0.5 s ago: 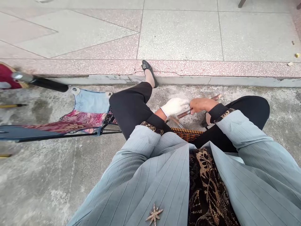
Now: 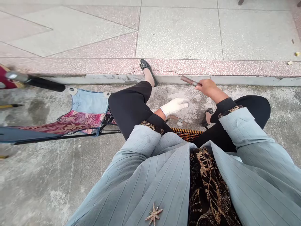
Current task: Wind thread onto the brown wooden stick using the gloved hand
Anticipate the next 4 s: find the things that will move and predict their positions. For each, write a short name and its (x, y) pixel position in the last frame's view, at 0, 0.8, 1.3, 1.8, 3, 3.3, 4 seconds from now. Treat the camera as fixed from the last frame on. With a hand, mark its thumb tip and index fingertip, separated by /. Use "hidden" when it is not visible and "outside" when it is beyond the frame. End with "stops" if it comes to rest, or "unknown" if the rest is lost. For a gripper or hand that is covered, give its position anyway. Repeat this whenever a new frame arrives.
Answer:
brown wooden stick with wire band: (198, 85) (201, 87) (198, 82) (190, 94) (194, 112) (197, 83) (198, 80)
left hand: (189, 105)/(188, 107) (189, 105)/(187, 108) (191, 105)/(189, 108) (190, 99)/(188, 103) (181, 96)/(180, 100) (188, 103)/(185, 107) unknown
right hand: (195, 88)/(198, 88) (198, 91)/(201, 91) (196, 86)/(197, 88) (191, 100)/(194, 103) (195, 113)/(197, 113) (196, 87)/(197, 90) (195, 84)/(196, 88)

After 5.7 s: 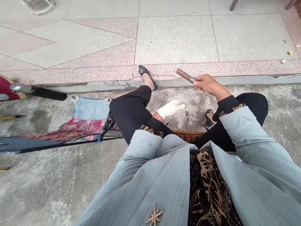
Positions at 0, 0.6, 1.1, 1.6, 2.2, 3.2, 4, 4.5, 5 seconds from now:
brown wooden stick with wire band: (194, 81) (191, 84) (196, 113) (196, 81) (194, 81) (197, 94) (197, 104) (192, 90) (192, 97)
curved rusty sickle blade: (187, 116) (186, 118) (184, 114) (182, 112) (178, 116) (180, 111) (180, 115) (182, 116) (178, 114)
left hand: (188, 104)/(183, 107) (183, 100)/(182, 105) (184, 104)/(183, 108) (190, 108)/(188, 113) (186, 102)/(185, 107) (187, 105)/(185, 109) (184, 103)/(183, 106) (189, 108)/(186, 112) (185, 101)/(184, 104)
right hand: (193, 84)/(194, 87) (189, 88)/(193, 92) (196, 116)/(200, 115) (194, 84)/(195, 87) (193, 84)/(194, 88) (195, 97)/(198, 97) (197, 107)/(200, 107) (192, 92)/(194, 94) (191, 102)/(193, 104)

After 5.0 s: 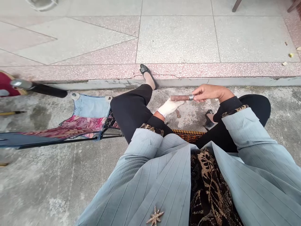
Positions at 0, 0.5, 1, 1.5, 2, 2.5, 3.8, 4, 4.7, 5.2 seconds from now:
brown wooden stick with wire band: (193, 97) (193, 90) (191, 105) (199, 106) (198, 84) (197, 77) (193, 112) (195, 86) (193, 102) (197, 100)
curved rusty sickle blade: (178, 114) (176, 115) (173, 117) (177, 117) (176, 116) (177, 115) (177, 115) (179, 116) (179, 116) (185, 114)
left hand: (185, 101)/(184, 104) (187, 106)/(184, 110) (186, 102)/(185, 105) (185, 103)/(183, 106) (187, 104)/(184, 108) unknown
right hand: (192, 102)/(193, 104) (192, 92)/(195, 95) (190, 110)/(193, 112) (197, 108)/(200, 108) (196, 86)/(198, 89) (193, 81)/(192, 87) (193, 113)/(194, 114) (191, 89)/(193, 92) (193, 106)/(193, 108) (194, 104)/(197, 104)

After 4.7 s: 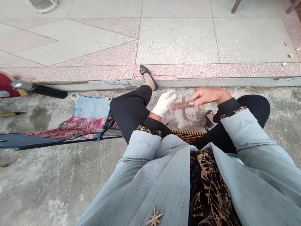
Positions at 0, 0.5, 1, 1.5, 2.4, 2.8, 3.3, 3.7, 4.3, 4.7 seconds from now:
brown wooden stick with wire band: (193, 103) (197, 100) (195, 84) (191, 98) (191, 98) (197, 94) (195, 85) (196, 97) (194, 84) (195, 93)
curved rusty sickle blade: (184, 110) (185, 114) (184, 115) (181, 116) (181, 116) (187, 116) (184, 113) (180, 121) (179, 120) (175, 120)
left hand: (178, 96)/(177, 99) (186, 109)/(184, 112) (186, 105)/(184, 109) unknown
right hand: (193, 107)/(193, 109) (194, 104)/(197, 104) (193, 86)/(194, 90) (190, 103)/(192, 105) (191, 104)/(192, 105) (195, 96)/(196, 97) (193, 89)/(195, 93) (195, 101)/(197, 102) (193, 86)/(194, 90) (194, 96)/(194, 99)

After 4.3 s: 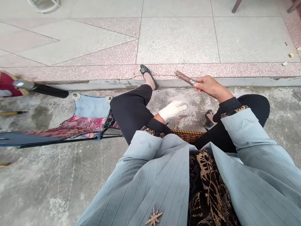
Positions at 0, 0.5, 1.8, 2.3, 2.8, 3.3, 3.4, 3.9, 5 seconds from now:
brown wooden stick with wire band: (194, 83) (195, 92) (203, 86) (208, 37) (211, 35) (217, 29) (217, 31) (195, 45) (195, 59)
left hand: (189, 106)/(185, 110) (184, 99)/(182, 104) (189, 75)/(186, 82) (186, 68)/(190, 70) (176, 54)/(180, 61) (185, 67)/(186, 73) (185, 69)/(185, 75) (183, 62)/(188, 63) (188, 73)/(190, 75)
right hand: (193, 85)/(194, 89) (194, 95)/(194, 98) (203, 85)/(202, 85) (211, 35)/(202, 43) (213, 33)/(205, 39) (219, 22)/(210, 28) (217, 24)/(207, 30) (196, 39)/(190, 46) (185, 62)/(190, 63)

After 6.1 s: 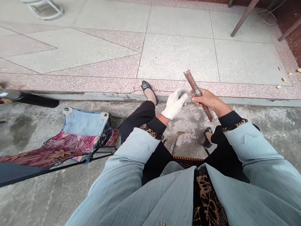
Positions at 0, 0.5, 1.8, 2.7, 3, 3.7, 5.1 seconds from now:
brown wooden stick with wire band: (198, 94) (203, 91) (207, 90) (205, 91) (206, 92) (219, 84) (201, 103)
left hand: (187, 94)/(188, 95) (192, 96)/(193, 96) (186, 100)/(187, 101) (168, 82)/(174, 91) (175, 89)/(181, 92) (185, 113)/(184, 113) (186, 111)/(188, 112)
right hand: (190, 101)/(191, 95) (195, 95)/(197, 92) (199, 89)/(202, 89) (198, 94)/(200, 92) (201, 94)/(199, 91) (208, 82)/(212, 84) (197, 101)/(198, 102)

